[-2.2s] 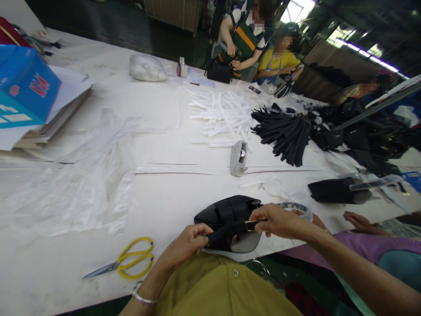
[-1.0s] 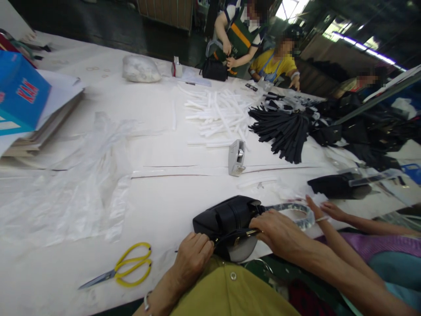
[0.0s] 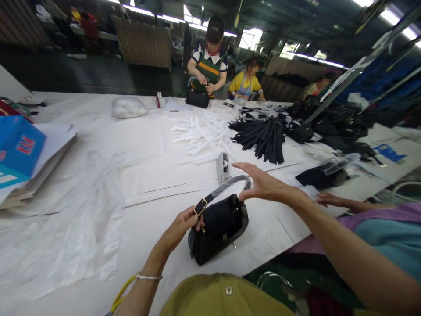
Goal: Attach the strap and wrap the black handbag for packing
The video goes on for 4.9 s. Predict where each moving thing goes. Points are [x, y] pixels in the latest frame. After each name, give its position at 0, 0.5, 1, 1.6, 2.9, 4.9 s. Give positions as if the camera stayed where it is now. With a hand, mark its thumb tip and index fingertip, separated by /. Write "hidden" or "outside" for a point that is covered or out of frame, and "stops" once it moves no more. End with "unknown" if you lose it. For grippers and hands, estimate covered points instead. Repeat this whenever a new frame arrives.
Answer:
black handbag with plastic-wrapped handle: [219, 228] [223, 232] [212, 223] [193, 186] [210, 185] [185, 207]
left hand: [199, 215]/[202, 219] [209, 197]/[218, 195] [210, 175]/[210, 187] [193, 138]/[197, 144] [201, 146]/[200, 149] [185, 219]/[188, 219]
right hand: [238, 198]/[231, 165] [243, 186]/[233, 186] [232, 206]/[223, 190] [263, 228]/[258, 224] [266, 255]/[261, 252] [194, 226]/[197, 230]

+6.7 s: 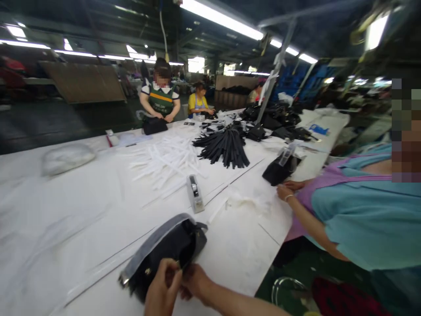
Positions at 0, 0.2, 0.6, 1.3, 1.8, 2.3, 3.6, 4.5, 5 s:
black handbag with plastic-wrapped handle: [166, 257] [179, 254] [186, 245] [182, 248] [187, 236] [182, 248] [183, 250] [176, 259] [176, 252]
left hand: [181, 271]/[178, 273] [184, 271]/[184, 271] [192, 264]/[195, 258] [196, 259]/[194, 257] unknown
right hand: [173, 278]/[179, 287] [179, 276]/[183, 285] [192, 263]/[196, 265] [208, 260]/[210, 262] [206, 223]/[205, 208] [199, 216]/[193, 209] [197, 207]/[195, 210] [213, 222]/[215, 196] [195, 219]/[182, 209]

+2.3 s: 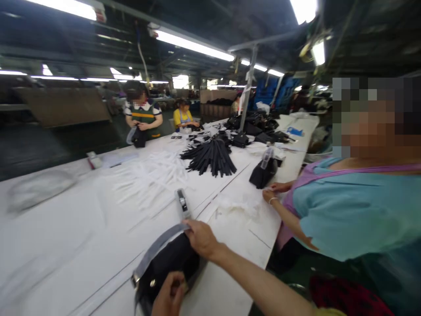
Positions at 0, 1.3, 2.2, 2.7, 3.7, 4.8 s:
black handbag with plastic-wrapped handle: [168, 269] [167, 271] [160, 283] [161, 275] [167, 272] [164, 267]
left hand: [186, 283]/[184, 281] [152, 265]/[156, 262] [82, 315]/[106, 289] [139, 300]/[140, 277] [171, 304]/[175, 287] [172, 273]/[167, 267]
right hand: [185, 231]/[179, 224] [182, 222]/[181, 225] [200, 235]/[201, 207] [180, 235]/[165, 226] [197, 257]/[194, 254] [166, 275]/[166, 276]

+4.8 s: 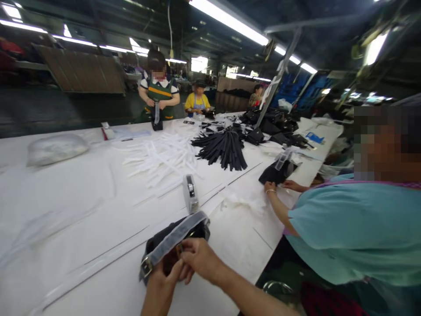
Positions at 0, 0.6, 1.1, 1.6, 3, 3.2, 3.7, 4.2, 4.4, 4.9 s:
black handbag with plastic-wrapped handle: [174, 246] [175, 251] [175, 250] [175, 249] [178, 246] [178, 245] [176, 245] [173, 243] [180, 268] [183, 281]
left hand: [182, 254]/[175, 246] [182, 258]/[177, 245] [183, 260]/[178, 244] [181, 258]/[180, 244] [181, 250]/[177, 242] [181, 251]/[177, 241] [188, 277]/[195, 266] [180, 253]/[185, 254] [179, 253]/[184, 254] [197, 293]/[191, 267]
right hand: [178, 256]/[175, 255] [188, 251]/[186, 250] [180, 247]/[183, 249] [188, 243]/[187, 247] unknown

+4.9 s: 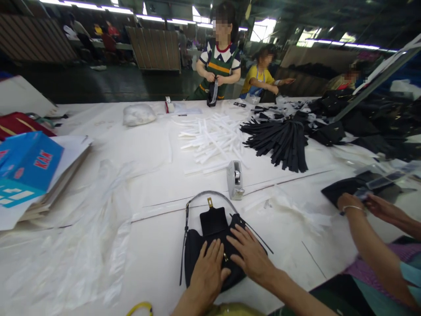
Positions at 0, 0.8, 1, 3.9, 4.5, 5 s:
black handbag with plastic-wrapped handle: [217, 252] [221, 250] [223, 254] [203, 213] stops
left hand: [231, 270]/[226, 245] [189, 230]/[188, 230] [196, 228]/[196, 230] unknown
right hand: [235, 250]/[227, 234] [237, 215]/[238, 215] [232, 214]/[232, 219] [256, 280]/[248, 247] [259, 278]/[248, 249] [250, 231]/[246, 220]

